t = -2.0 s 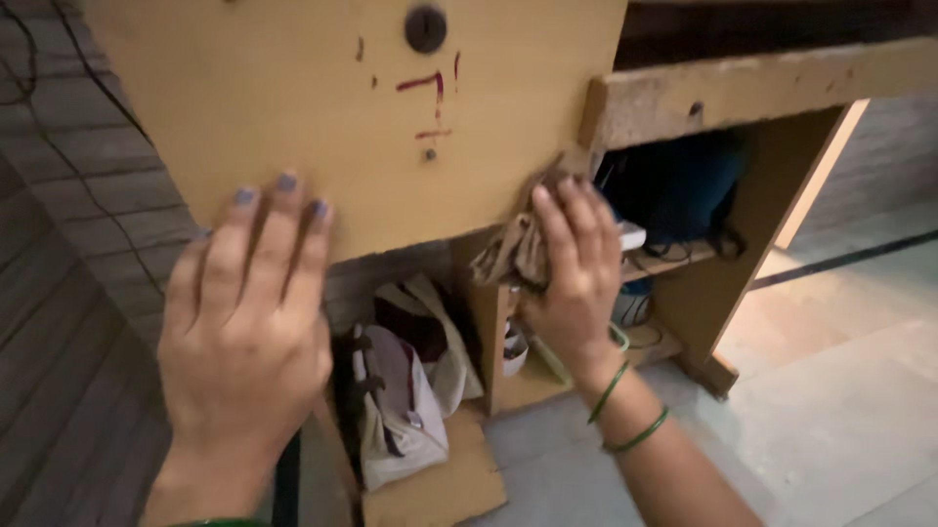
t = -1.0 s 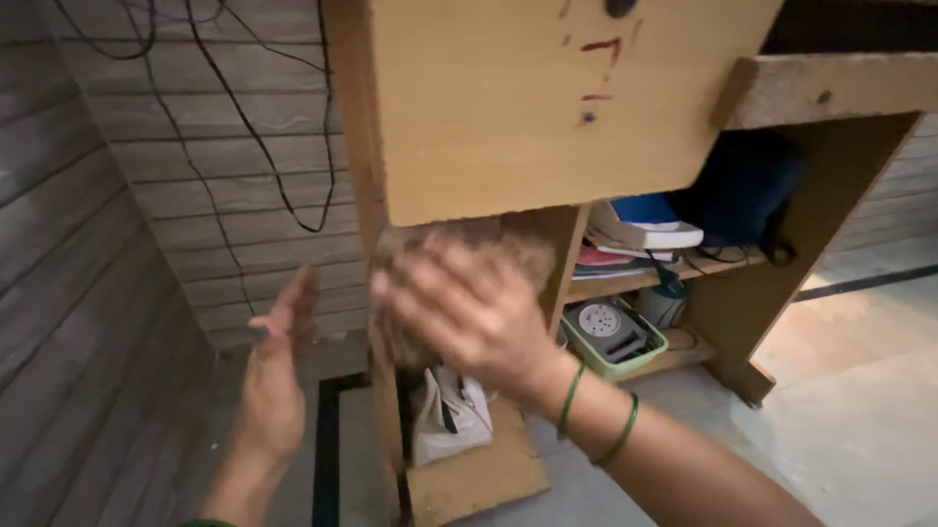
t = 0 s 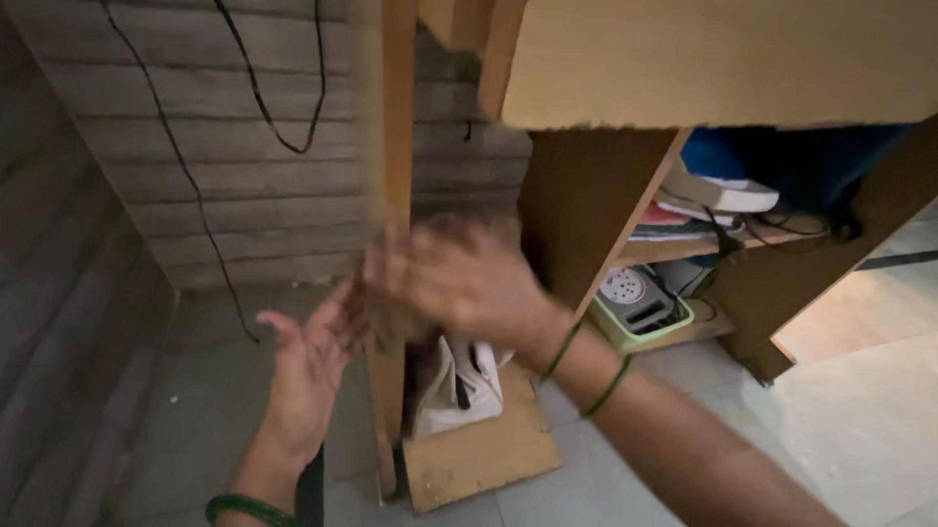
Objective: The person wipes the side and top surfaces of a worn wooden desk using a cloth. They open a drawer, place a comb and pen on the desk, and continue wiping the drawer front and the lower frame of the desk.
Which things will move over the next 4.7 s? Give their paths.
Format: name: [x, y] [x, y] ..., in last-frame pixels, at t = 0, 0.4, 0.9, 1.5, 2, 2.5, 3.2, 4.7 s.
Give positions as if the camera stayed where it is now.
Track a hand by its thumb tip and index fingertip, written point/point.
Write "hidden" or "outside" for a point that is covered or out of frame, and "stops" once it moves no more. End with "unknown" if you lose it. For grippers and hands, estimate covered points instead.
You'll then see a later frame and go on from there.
brown cleaning cloth: [418, 278] [379, 316] [407, 282] [385, 265] [400, 405] [328, 312] [467, 487] [545, 455]
beige and white bag with brown handles: [454, 385] [454, 385] [454, 385] [454, 385] [454, 385] [454, 385] [454, 385] [464, 343]
left hand: [261, 314]/[367, 274] [241, 318]/[354, 287] [265, 313]/[369, 284] [274, 341]/[367, 336] [295, 393]/[356, 371] [231, 373]/[321, 329] [450, 517]/[433, 470] [426, 404]/[407, 383]
right hand: [433, 287]/[373, 264] [418, 319]/[377, 275] [426, 302]/[387, 259] [397, 293]/[374, 224] [397, 423]/[380, 382] [341, 338]/[337, 275] [466, 486]/[457, 461] [476, 357]/[483, 360]

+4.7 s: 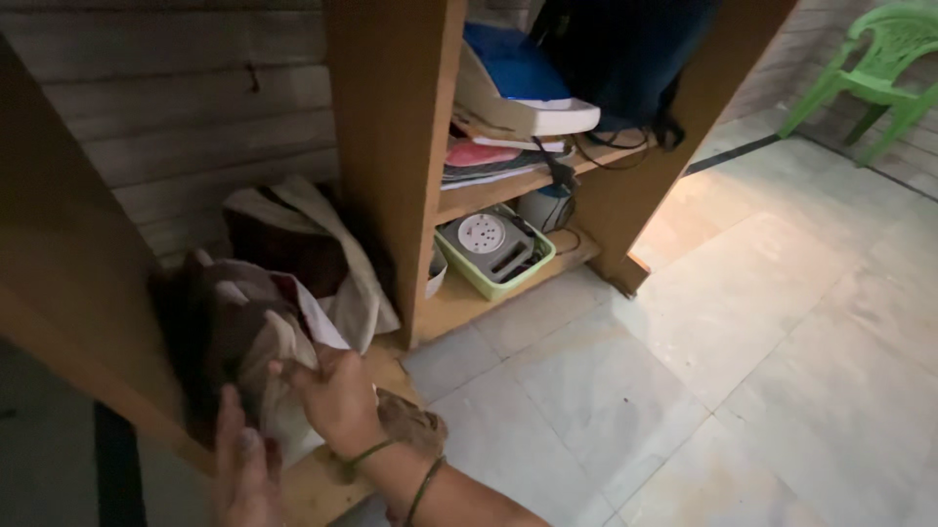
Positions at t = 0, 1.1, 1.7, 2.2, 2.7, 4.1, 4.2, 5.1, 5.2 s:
beige and white bag with brown handles: [264, 348] [611, 380] [636, 372] [593, 362] [593, 362] [615, 360] [620, 372] [742, 328] [741, 341]
cream bag with rust lining and black straps: [315, 256] [315, 256] [315, 256] [315, 256] [320, 278] [493, 413] [496, 411] [630, 372] [605, 376]
left hand: [242, 428]/[227, 404] [609, 422]/[530, 397] [576, 407]/[554, 369] [371, 365]/[321, 352] [356, 338]/[324, 338] [570, 420]/[542, 407] [580, 413]/[553, 400] [634, 411]/[626, 397] [620, 405]/[601, 397]
right hand: [275, 365]/[297, 361] [649, 382]/[642, 383] [681, 411]/[667, 328] [374, 319]/[408, 248] [364, 301]/[380, 305] [633, 377]/[638, 318] [640, 382]/[633, 329] [721, 358]/[733, 311] [694, 369]/[693, 328]

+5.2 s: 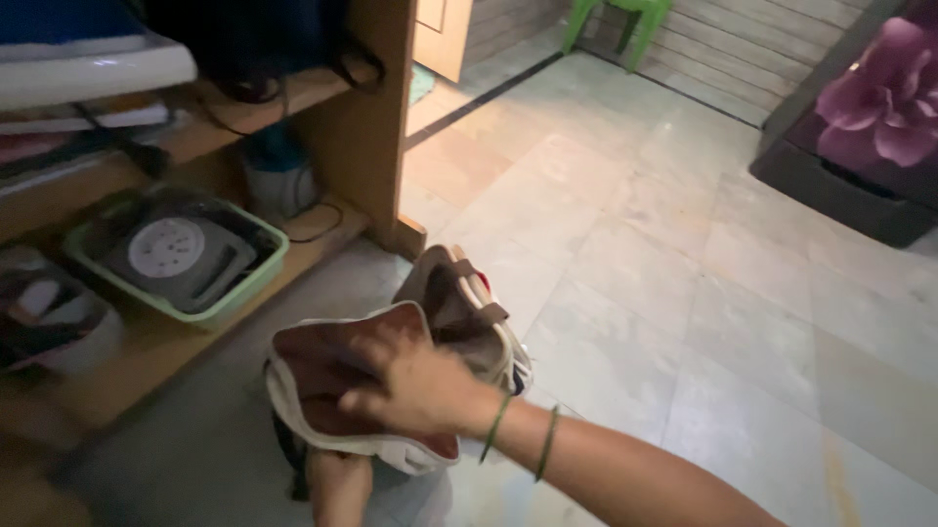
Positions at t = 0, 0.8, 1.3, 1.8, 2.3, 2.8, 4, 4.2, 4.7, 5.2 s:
cream bag with rust lining and black straps: [359, 392] [334, 417] [380, 402] stops
left hand: [362, 432]/[346, 426] [373, 508]/[360, 448] outside outside outside outside outside outside outside outside
right hand: [353, 407]/[365, 341] [373, 418]/[341, 355] outside outside outside outside outside outside outside outside

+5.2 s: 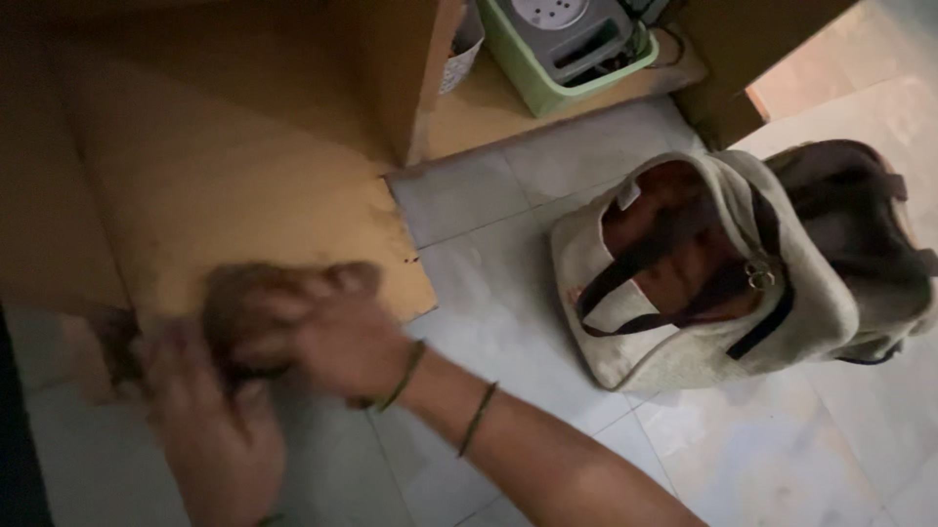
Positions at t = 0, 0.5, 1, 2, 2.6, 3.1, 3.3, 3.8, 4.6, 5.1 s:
brown cleaning cloth: [271, 310] [347, 310] [324, 216] [234, 43] [122, 214] [369, 237] [321, 308] [362, 296] hidden hidden
left hand: [254, 366]/[181, 322] [256, 283]/[198, 231] [245, 274]/[183, 225] [227, 251]/[167, 204] [236, 307]/[145, 263] [306, 375]/[237, 322] [296, 379]/[229, 323] [296, 450]/[252, 359] unknown
right hand: [287, 354]/[240, 347] [342, 361]/[315, 308] [322, 260]/[298, 197] [185, 35]/outside [168, 258]/[104, 230] [350, 291]/[340, 232] [304, 349]/[290, 312] [352, 349]/[342, 285] unknown

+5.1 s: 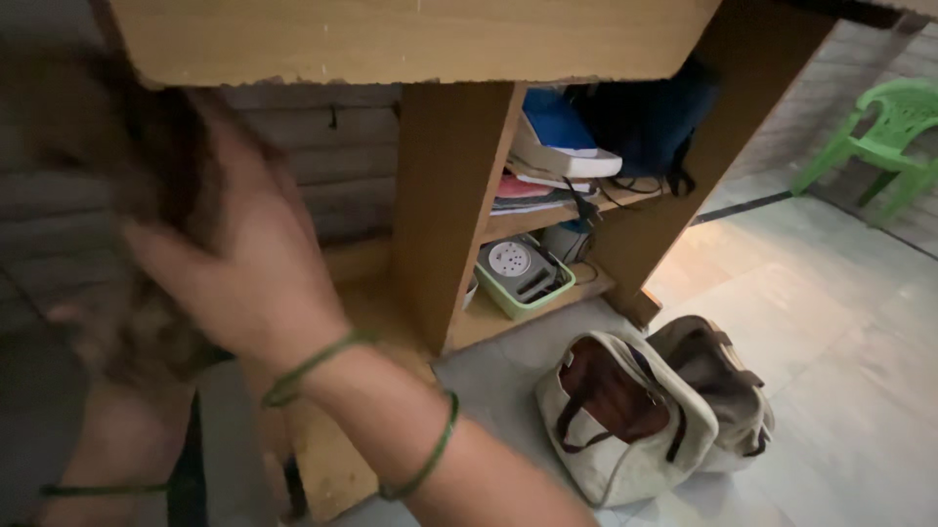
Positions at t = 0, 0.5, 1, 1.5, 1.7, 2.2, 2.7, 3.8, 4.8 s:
brown cleaning cloth: [147, 190] [222, 299] [132, 157] [285, 345] [212, 264] [261, 329] [179, 216] [236, 322] [281, 393]
left hand: [74, 295]/[197, 276] [152, 347]/[192, 335] [24, 350]/[178, 293] [78, 368]/[204, 330] [79, 353]/[186, 343] [56, 322]/[186, 296] [99, 328]/[205, 306] [178, 417]/[147, 378] [126, 389]/[221, 353]
right hand: [135, 234]/[193, 113] [244, 343]/[160, 310] [265, 203]/[161, 158] [291, 376]/[235, 368] [240, 278]/[157, 261] [280, 349]/[206, 333] [244, 232]/[138, 190] [228, 401]/[218, 347] [290, 427]/[261, 420]

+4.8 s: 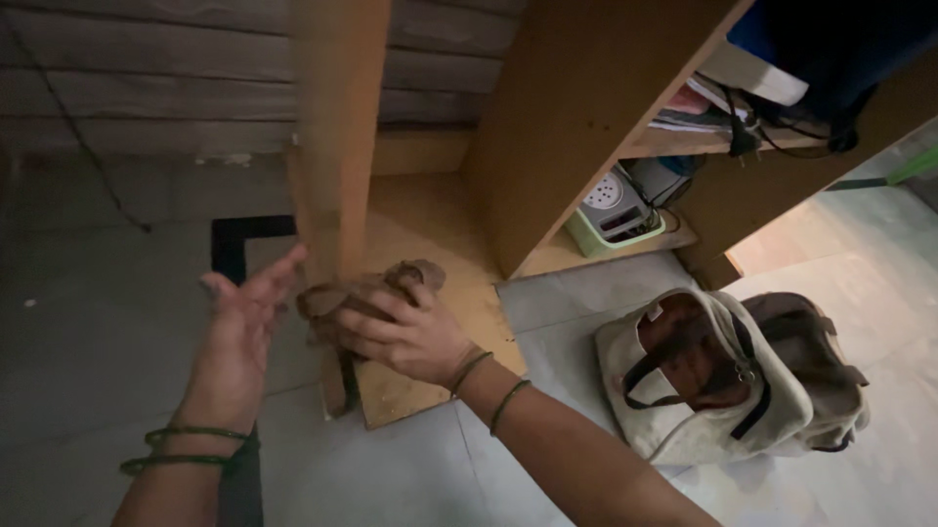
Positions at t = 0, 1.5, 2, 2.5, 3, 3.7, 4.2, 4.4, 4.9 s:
brown cleaning cloth: [359, 305] hidden hidden hidden hidden hidden hidden hidden outside

